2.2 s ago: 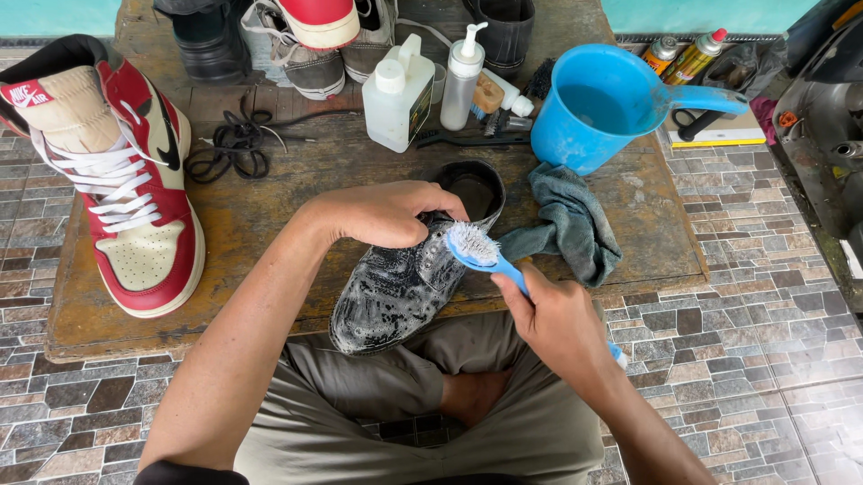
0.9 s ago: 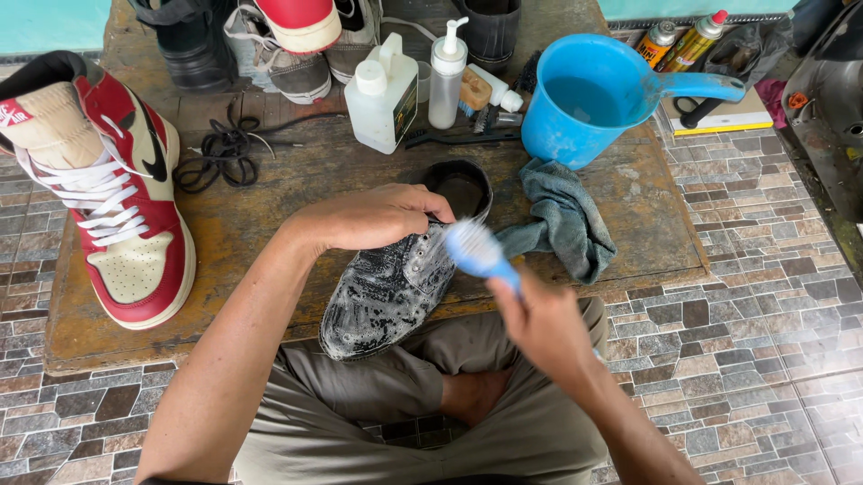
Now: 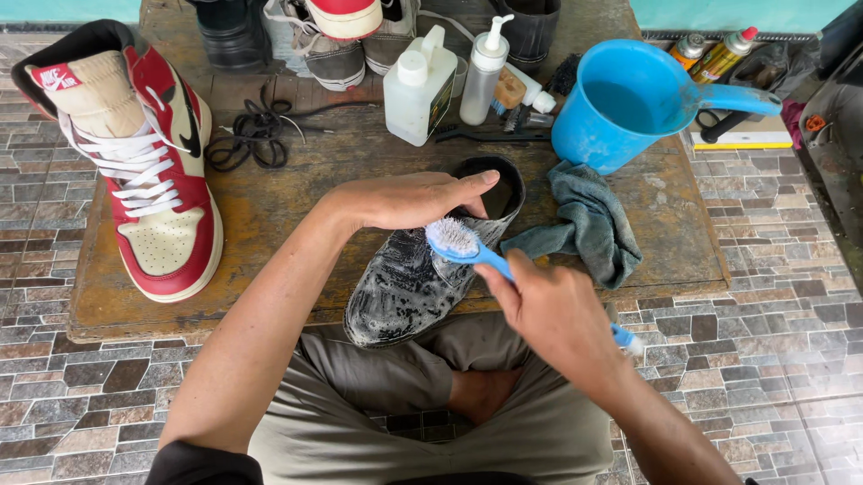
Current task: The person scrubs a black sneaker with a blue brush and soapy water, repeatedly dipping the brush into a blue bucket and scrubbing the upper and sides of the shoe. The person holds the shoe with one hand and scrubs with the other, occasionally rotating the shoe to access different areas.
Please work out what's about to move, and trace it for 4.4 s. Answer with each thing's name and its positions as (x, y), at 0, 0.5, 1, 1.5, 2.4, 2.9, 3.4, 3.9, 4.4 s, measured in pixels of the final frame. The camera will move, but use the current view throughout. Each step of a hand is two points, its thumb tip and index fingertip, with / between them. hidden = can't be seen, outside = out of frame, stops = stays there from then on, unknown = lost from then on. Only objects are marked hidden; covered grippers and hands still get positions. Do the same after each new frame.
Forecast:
black leather shoe with soap suds: (421, 265) (417, 266) (428, 257) (423, 262) (396, 228) (382, 231) (383, 232) (375, 228) (368, 227)
blue scrub brush with white bristles: (499, 264) (501, 270) (561, 273) (503, 261) (609, 287) (556, 289) (523, 290) (521, 278) (520, 274)
left hand: (498, 169)/(489, 220) (502, 167)/(491, 219) (489, 166)/(491, 211) (475, 143)/(483, 195) (478, 247)/(477, 239) (514, 211)/(480, 232) (491, 240)/(460, 263) (481, 220)/(448, 228) (480, 215)/(449, 229)
right hand: (478, 282)/(505, 293) (486, 281)/(518, 284) (550, 289)/(574, 307) (491, 269)/(517, 277) (599, 296)/(598, 337) (559, 302)/(543, 339) (518, 307)/(509, 351) (515, 296)/(510, 342) (517, 284)/(518, 326)

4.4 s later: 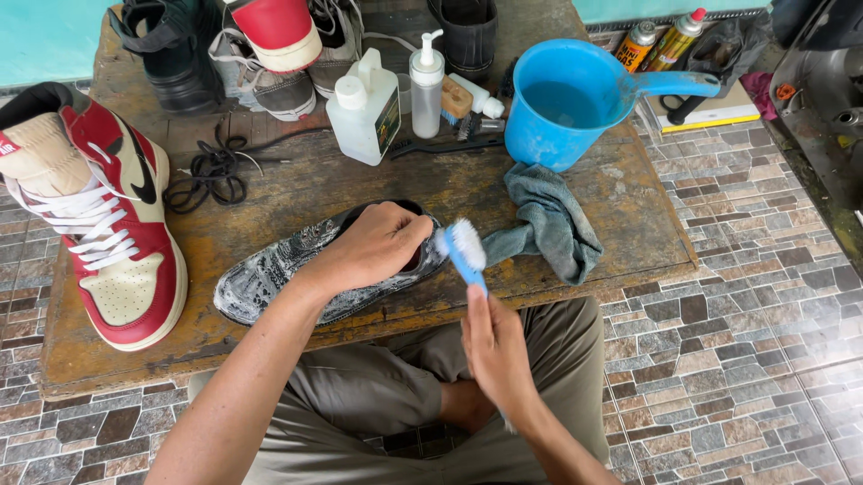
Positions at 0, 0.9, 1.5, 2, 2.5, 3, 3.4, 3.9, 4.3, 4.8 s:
black leather shoe with soap suds: (313, 253) (307, 255) (309, 251) (308, 254) (317, 255) (332, 258) (342, 222) (318, 225) (308, 228) (296, 227)
blue scrub brush with white bristles: (476, 280) (472, 279) (472, 286) (476, 277) (478, 288) (574, 273) (639, 81) (589, 88) (623, 65) (630, 81)
left hand: (427, 227)/(394, 245) (424, 218)/(391, 236) (427, 217)/(389, 229) (439, 206)/(410, 256) (435, 221)/(396, 234) (450, 243)/(426, 269) (421, 292)/(399, 297) (391, 315)/(371, 302) (377, 255)/(351, 278) (295, 269)/(255, 293)
right hand: (474, 291)/(480, 332) (460, 301)/(469, 343) (469, 295)/(472, 338) (482, 284)/(470, 332) (478, 297)/(489, 339) (575, 279)/(570, 326) (628, 88)/(636, 85) (577, 93)/(585, 76) (603, 74)/(613, 50) (600, 101)/(620, 100)

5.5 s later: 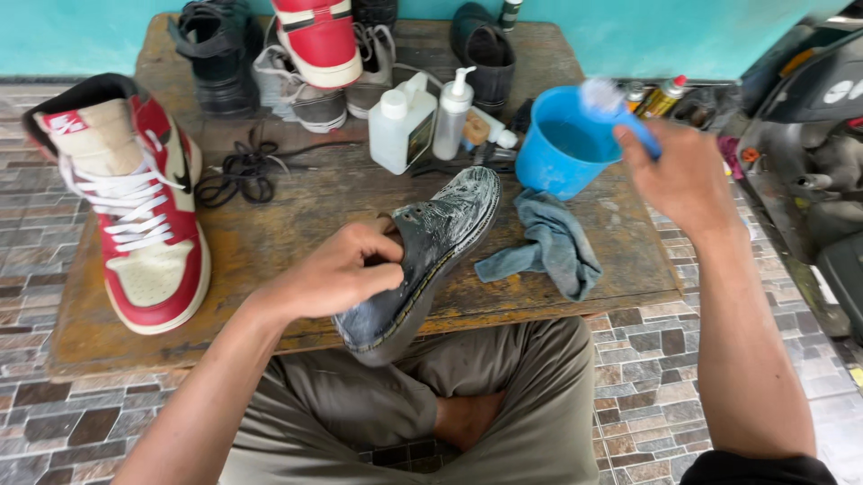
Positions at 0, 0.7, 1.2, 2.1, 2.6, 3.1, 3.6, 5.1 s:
black leather shoe with soap suds: (425, 253) (427, 241) (415, 245) (413, 237) (423, 238) (425, 240) (411, 240) (407, 233)
blue scrub brush with white bristles: (639, 132) (487, 274) (481, 263) (481, 226) (476, 217) (468, 221) (476, 252) (487, 253)
left hand: (399, 275)/(382, 292) (414, 265)/(423, 265) (404, 232)/(416, 229) (399, 231)/(412, 225) (410, 235)/(418, 242) (406, 234)/(415, 246) (397, 233)/(409, 235) (374, 216)/(378, 213)
right hand: (628, 121)/(646, 149) (485, 279)/(484, 322) (483, 257)/(482, 302) (460, 248)/(480, 286) (471, 212)/(491, 255) (461, 219)/(479, 258) (468, 247)/(486, 290) (470, 267)/(480, 301)

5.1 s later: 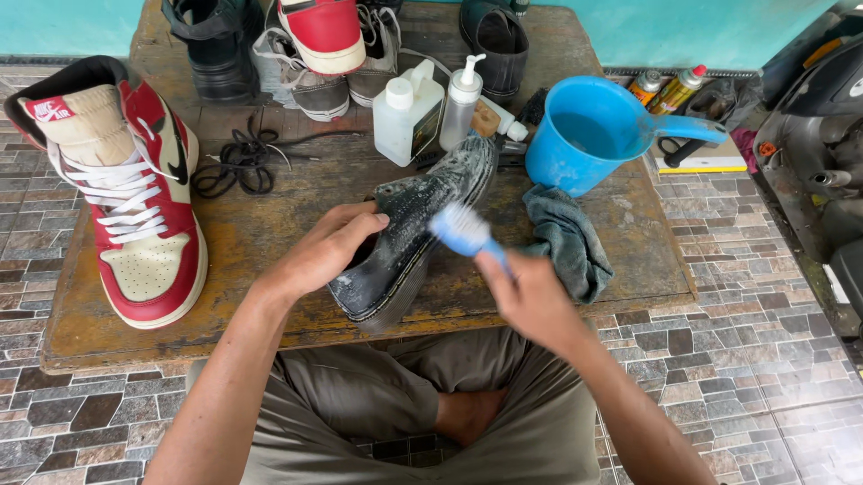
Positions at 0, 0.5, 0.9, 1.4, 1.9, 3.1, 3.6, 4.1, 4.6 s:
blue scrub brush with white bristles: (495, 255) (485, 270) (466, 268) (453, 294) (445, 306) (436, 330) (428, 324) (414, 328) (439, 326)
left hand: (376, 215)/(381, 209) (374, 217)/(388, 208) (386, 219)/(400, 223) (383, 211)/(393, 206) (384, 212)/(399, 222) (380, 216)/(402, 235) (389, 216)/(413, 224) (395, 219)/(415, 230) (376, 214)/(391, 237)
right hand: (476, 268)/(485, 304) (472, 282)/(489, 321) (465, 262)/(477, 304) (451, 288)/(465, 331) (440, 299)/(455, 331) (430, 334)/(450, 345) (411, 351)/(436, 341) (403, 337)/(440, 335) (432, 325)/(465, 343)

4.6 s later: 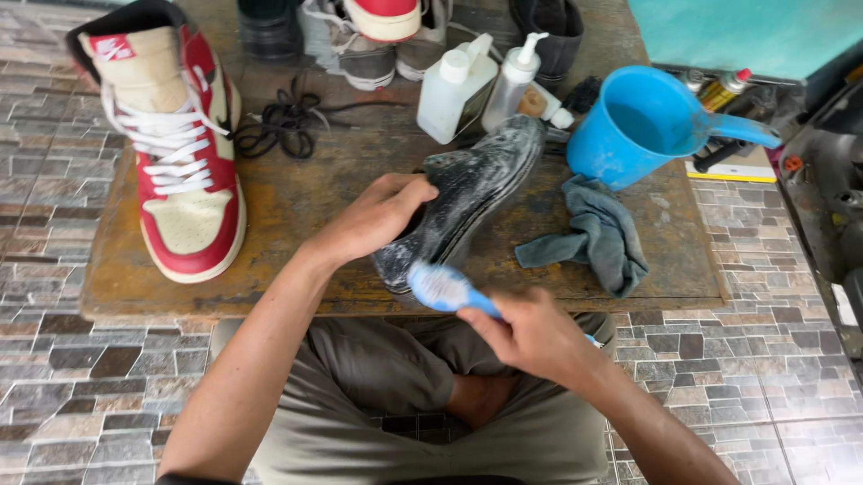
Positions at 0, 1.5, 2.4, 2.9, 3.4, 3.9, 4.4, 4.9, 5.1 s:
black leather shoe with soap suds: (458, 199) (480, 206) (446, 208) (437, 226) (434, 226) (432, 226) (450, 225) (443, 241) (443, 238)
blue scrub brush with white bristles: (481, 304) (667, 115) (724, 97) (570, 204) (499, 243) (486, 269) (516, 267) (563, 255) (520, 246)
left hand: (428, 187)/(439, 212) (477, 210)/(433, 225) (429, 186)/(425, 208) (419, 226)/(396, 227) (422, 230)/(427, 233) (419, 231)/(421, 230) (428, 236)/(408, 231) (440, 214)/(425, 211) (443, 207)/(412, 221)
right hand: (476, 303)/(506, 323) (655, 115)/(660, 116) (692, 104)/(716, 145) (566, 200)/(558, 241) (496, 246)/(503, 288) (487, 263)/(487, 304) (501, 272)/(526, 306) (565, 248)/(570, 294) (512, 242)/(526, 278)

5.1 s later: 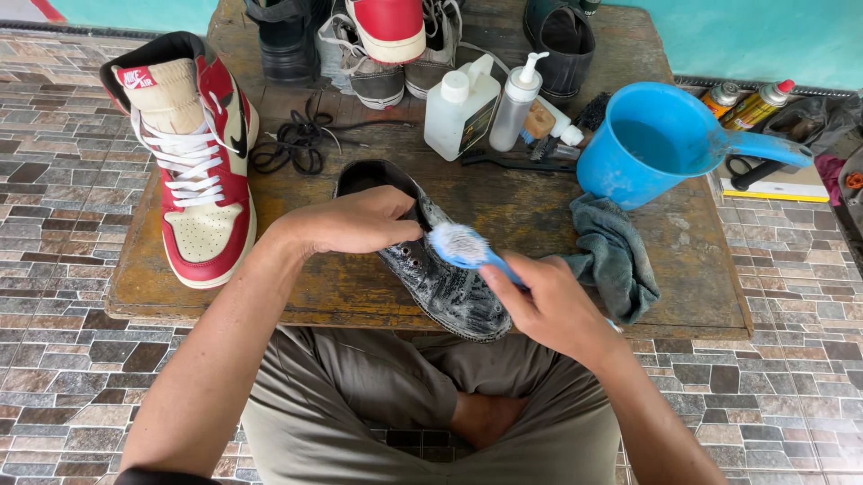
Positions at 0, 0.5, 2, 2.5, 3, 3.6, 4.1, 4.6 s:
blue scrub brush with white bristles: (502, 267) (466, 259) (477, 226) (472, 216) (477, 228) (489, 234) (506, 257) (510, 281)
left hand: (427, 225)/(393, 239) (406, 232)/(388, 239) (413, 223)/(425, 219) (417, 222)/(432, 207) (414, 226)/(433, 212) (414, 226)/(426, 207) (414, 219)/(420, 197) (416, 221)/(418, 199)
right hand: (492, 262)/(508, 299) (456, 259)/(473, 293) (462, 232)/(481, 277) (462, 221)/(481, 269) (466, 230)/(493, 275) (479, 235)/(509, 278) (494, 249)/(519, 293) (498, 273)/(522, 318)

